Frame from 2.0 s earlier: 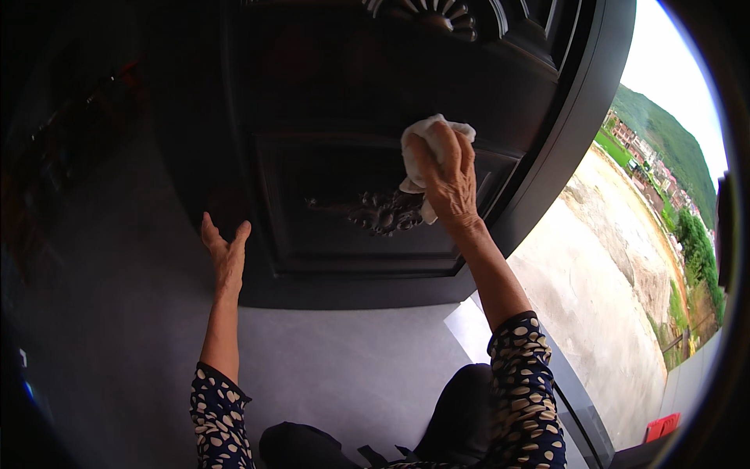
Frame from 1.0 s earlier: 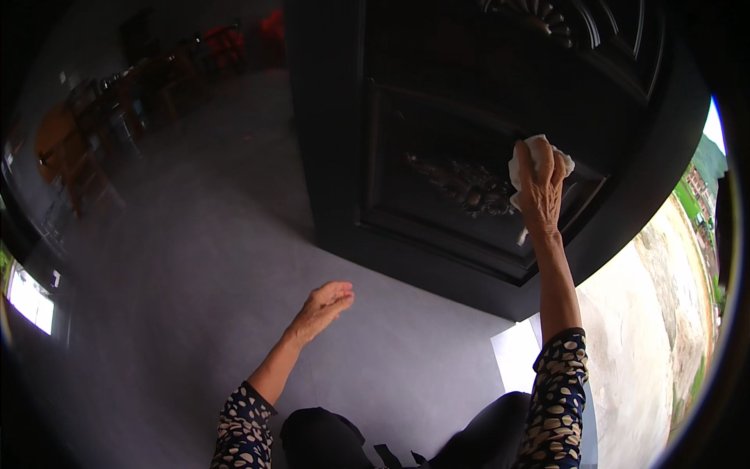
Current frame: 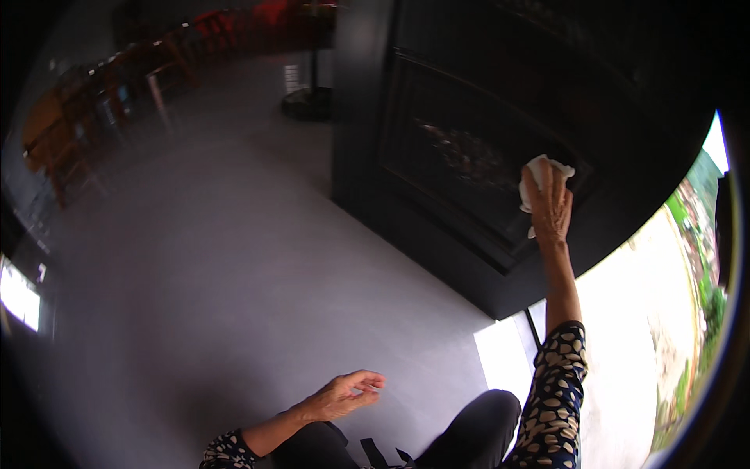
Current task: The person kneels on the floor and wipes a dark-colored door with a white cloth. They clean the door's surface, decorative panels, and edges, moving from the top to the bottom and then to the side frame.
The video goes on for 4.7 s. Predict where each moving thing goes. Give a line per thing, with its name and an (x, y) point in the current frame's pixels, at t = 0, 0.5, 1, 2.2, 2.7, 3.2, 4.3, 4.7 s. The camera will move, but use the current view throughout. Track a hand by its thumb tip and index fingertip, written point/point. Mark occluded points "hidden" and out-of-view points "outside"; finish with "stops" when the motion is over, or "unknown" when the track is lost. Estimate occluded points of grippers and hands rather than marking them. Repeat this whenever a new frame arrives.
white cloth: (545, 183) (543, 218) (537, 208) (528, 198) (494, 162) (497, 172) (494, 187) (502, 186)
dark door with carved panels: (510, 106) (521, 119) (516, 116) (508, 47) (508, 47) (515, 5) (543, 58) (558, 88)
left hand: (375, 396)/(382, 381) (383, 376)/(385, 366) (387, 421)/(387, 403) (327, 360)/(330, 350) (378, 198)/(375, 183) (400, 28)/(390, 36) (427, 46)/(423, 51) (422, 43)/(421, 47)
right hand: (538, 191)/(529, 168) (543, 223)/(538, 211) (531, 213)/(529, 198) (558, 179)/(557, 162) (500, 151)/(495, 138) (507, 160)/(504, 147) (499, 194)/(496, 176) (502, 191)/(502, 174)

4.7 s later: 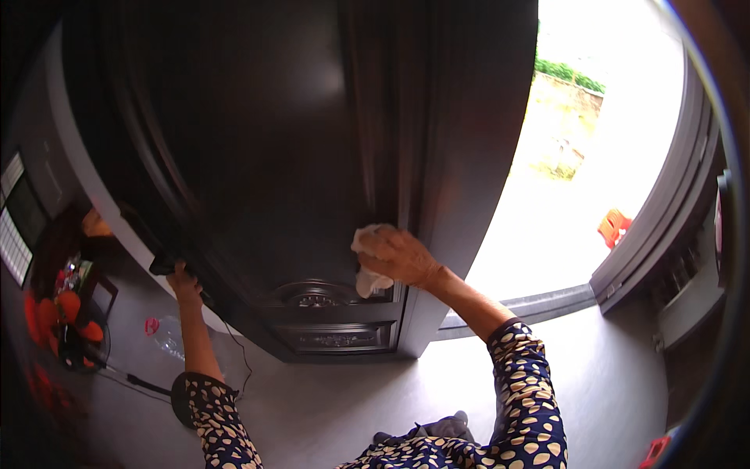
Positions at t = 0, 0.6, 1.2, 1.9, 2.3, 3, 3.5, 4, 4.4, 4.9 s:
white cloth: (373, 258) (425, 241) (463, 188) (419, 273) (404, 155) (391, 226) (395, 160) (397, 261) (390, 209) (400, 289)
dark door with carved panels: (299, 164) (299, 170) (449, 156) (369, 215) stops
left hand: (180, 258)/(181, 262) (155, 269)/(156, 261) (435, 200)/(405, 168) (403, 226)/(357, 194) (405, 239)/(365, 210) (378, 222)/(348, 222) (374, 233)/(348, 235) (381, 228)/(359, 229) (374, 218)/(352, 222) (382, 214)/(353, 217)
right hand: (375, 260)/(365, 255) (444, 229)/(444, 212) (443, 179)/(446, 164) (410, 270)/(414, 262) (396, 162)/(405, 142) (387, 226)/(391, 213) (384, 165)/(395, 145) (394, 256)/(397, 253) (389, 228)/(396, 190) (400, 299)/(399, 277)

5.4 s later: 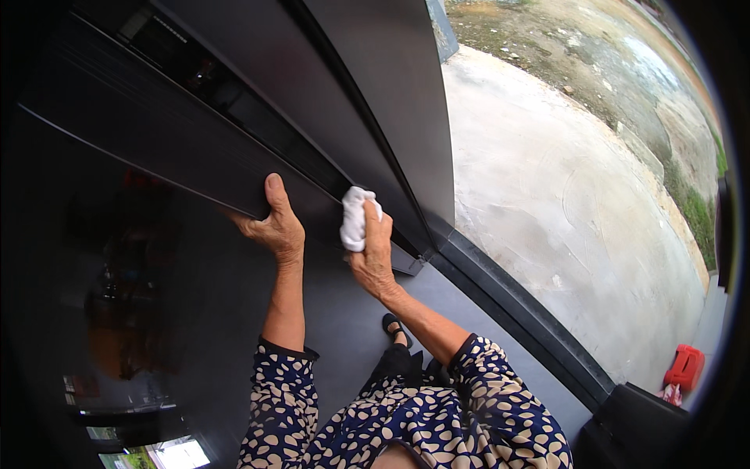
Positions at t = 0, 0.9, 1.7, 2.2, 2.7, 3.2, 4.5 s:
white cloth: (357, 217) (409, 231) (429, 165) (403, 149) (406, 211) (368, 175) (590, 407)
left hand: (268, 175)/(228, 175) (261, 183)/(227, 177) (257, 196)/(221, 190) (254, 188)/(224, 185) (282, 172)/(233, 171) (317, 162)/(291, 147) (600, 395)/(598, 392)
right hand: (356, 238)/(367, 201) (409, 241)/(419, 220) (435, 151)/(442, 148) (390, 162)/(422, 132) (405, 211)/(426, 198) (357, 192)/(362, 158) (604, 414)/(615, 400)

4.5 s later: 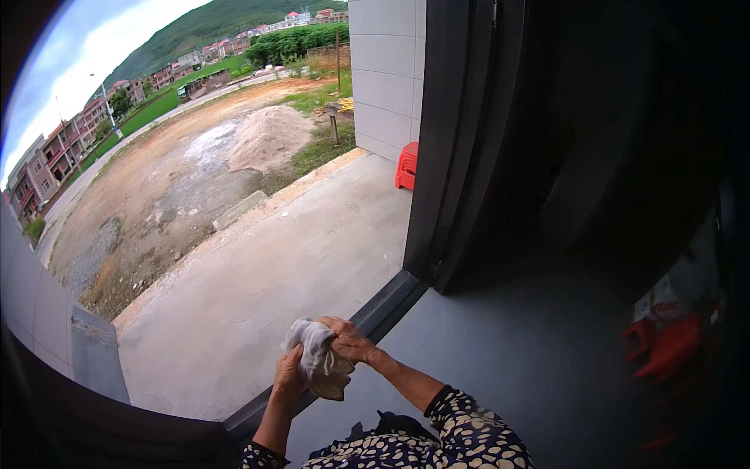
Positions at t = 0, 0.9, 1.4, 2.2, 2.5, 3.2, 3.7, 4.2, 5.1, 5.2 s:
white cloth: (316, 355) (429, 87) (444, 118) (442, 81) (437, 135) (440, 80) (428, 151) (436, 107) (453, 129) (453, 129)
left hand: (301, 348)/(310, 344) (441, 100)/(435, 89) (460, 129)/(459, 118) (448, 90)/(439, 77) (446, 139)/(438, 128) (442, 78)/(425, 69) (434, 151)/(424, 146) (449, 120)/(443, 104) (464, 147)/(465, 135) (465, 147)/(466, 136)
right hand: (322, 338)/(313, 325) (465, 203)/(464, 203) (497, 170)/(494, 168) (461, 99)/(469, 85) (465, 101)/(473, 87) (468, 99)/(475, 87) (472, 101)/(479, 88) (469, 100)/(474, 89) (474, 113)/(472, 107) (490, 109)/(489, 99)

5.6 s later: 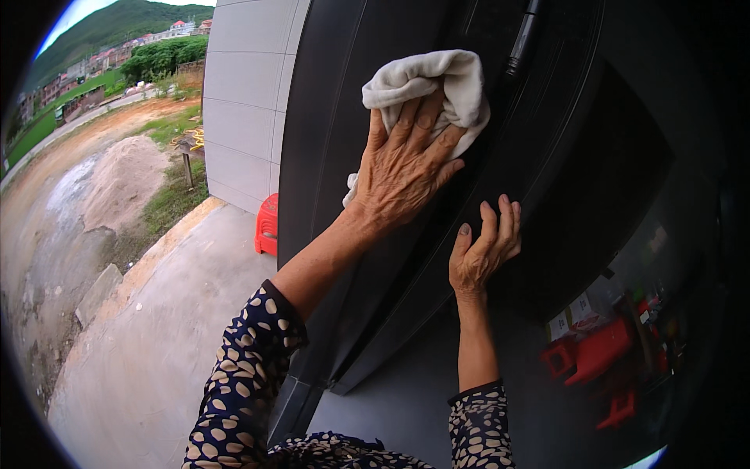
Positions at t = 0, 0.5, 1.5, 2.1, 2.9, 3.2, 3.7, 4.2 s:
white cloth: (429, 96) (408, 174) (448, 200) (465, 184) (364, 349) (372, 231) (363, 284) (333, 322)
left hand: (463, 172)/(464, 128) (424, 222)/(428, 203) (448, 247)/(468, 232) (470, 233)/(486, 212) (376, 364)/(379, 345) (419, 273)/(399, 239) (401, 307)/(383, 280) (350, 332)/(339, 313)
right hand: (471, 226)/(486, 204) (475, 242)/(498, 222) (488, 232)/(502, 216) (493, 234)/(502, 219) (489, 235)/(495, 217) (486, 234)/(489, 216) (499, 239)/(503, 222) (511, 227)/(517, 212)

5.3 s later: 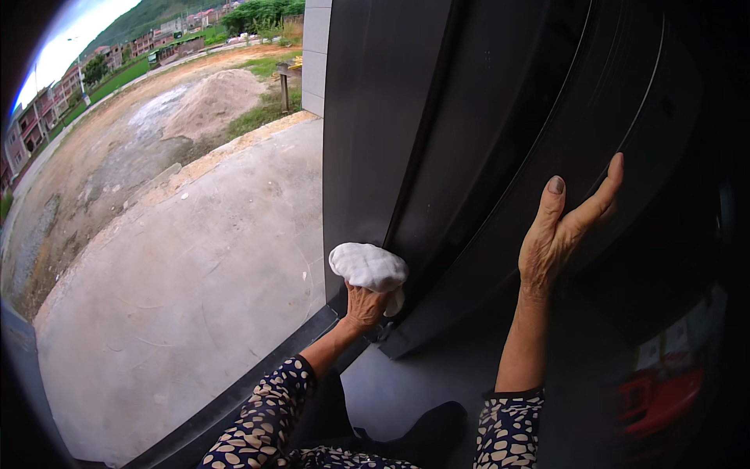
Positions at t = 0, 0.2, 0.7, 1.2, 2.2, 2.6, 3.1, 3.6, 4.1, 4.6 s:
white cloth: (370, 269) (381, 262) (389, 239) (389, 235) (364, 206) (349, 295) (338, 248) (341, 254) (358, 317) (378, 227)
left hand: (396, 291)/(393, 269) (404, 285)/(412, 267) (414, 266)/(421, 244) (411, 272)/(417, 248) (393, 232)/(368, 192) (359, 290)/(346, 279) (369, 254)/(351, 232) (358, 260)/(345, 247) (344, 308)/(358, 305) (406, 234)/(390, 220)
right hand: (555, 177)/(619, 159) (552, 190)/(610, 173) (552, 192)/(611, 175) (555, 197)/(612, 180) (586, 211)/(637, 197) (579, 196)/(635, 184) (563, 194)/(618, 182) (590, 205)/(643, 194) (556, 187)/(605, 165) (501, 179)/(543, 152)

